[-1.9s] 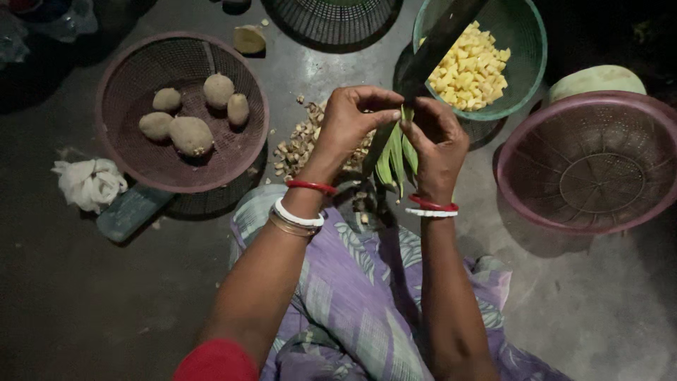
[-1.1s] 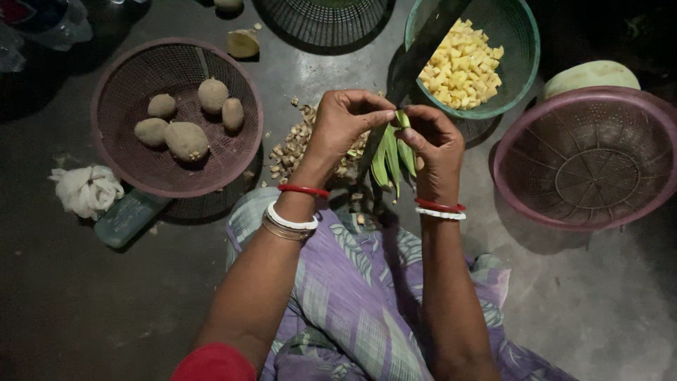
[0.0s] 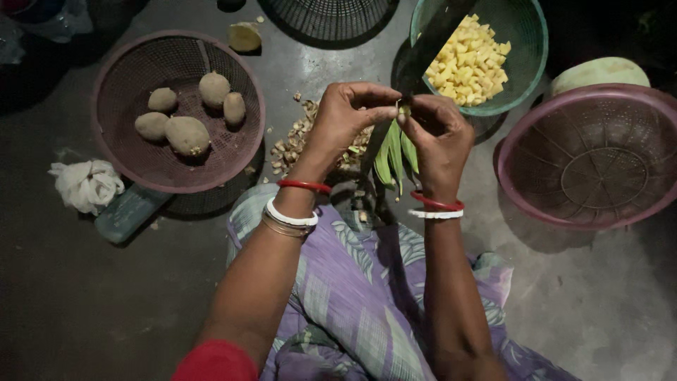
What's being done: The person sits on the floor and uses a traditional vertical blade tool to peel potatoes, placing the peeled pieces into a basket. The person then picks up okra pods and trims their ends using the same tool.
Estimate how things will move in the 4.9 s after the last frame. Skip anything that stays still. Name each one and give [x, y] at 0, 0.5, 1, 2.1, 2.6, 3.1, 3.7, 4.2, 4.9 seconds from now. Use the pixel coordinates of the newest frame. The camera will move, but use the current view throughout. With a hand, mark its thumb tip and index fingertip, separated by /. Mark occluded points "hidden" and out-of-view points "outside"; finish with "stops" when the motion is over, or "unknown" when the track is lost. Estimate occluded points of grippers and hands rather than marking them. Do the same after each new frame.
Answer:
right hand: [402, 117]/[411, 105] [413, 128]/[415, 104] [405, 125]/[415, 103] [413, 124]/[415, 102] [405, 126]/[415, 103] [400, 112]/[414, 97] [410, 127]/[417, 104] [403, 118]/[414, 99] [416, 125]/[415, 101]

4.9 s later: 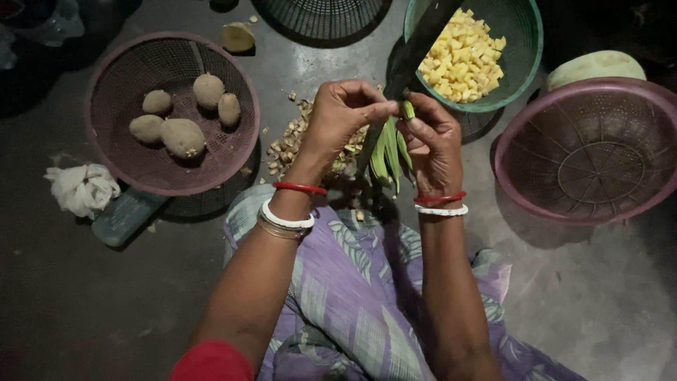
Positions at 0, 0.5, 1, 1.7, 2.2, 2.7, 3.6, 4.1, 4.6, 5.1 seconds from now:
small green okra piece: [408, 110] [401, 110] [401, 107] [399, 106] [419, 107] [404, 115] [395, 116] [412, 138] [448, 109] [488, 76]
whole green okra pod: hidden hidden hidden hidden hidden hidden [451, 176] [451, 176] [451, 176] [438, 161]
left hand: [390, 107]/[388, 104] [391, 106]/[393, 97] [392, 111]/[394, 93] [391, 106]/[392, 90] [388, 102]/[380, 113] [398, 115]/[401, 100] [386, 105]/[388, 100] [393, 131]/[395, 120] [371, 92]/[373, 89] [373, 91]/[373, 88]
right hand: [413, 121]/[412, 96] [400, 122]/[410, 101] [399, 115]/[412, 96] [413, 107]/[409, 95] [436, 108]/[423, 93] [419, 115]/[414, 108] [401, 110]/[400, 104] [410, 126]/[407, 118] [478, 105]/[489, 83] [415, 161]/[429, 149]

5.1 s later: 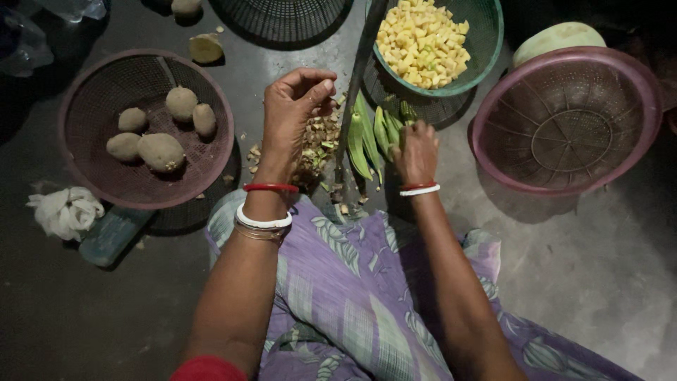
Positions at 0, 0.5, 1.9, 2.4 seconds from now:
whole green okra pod: [410, 143] [396, 131] [360, 109] [388, 105]
left hand: [331, 82]/[333, 79] [334, 87]/[335, 81] [352, 105]/[351, 95] [354, 117]/[351, 99]
right hand: [393, 147]/[404, 134] [406, 129]/[397, 115] [368, 127]/[372, 104] [404, 104]/[403, 84]

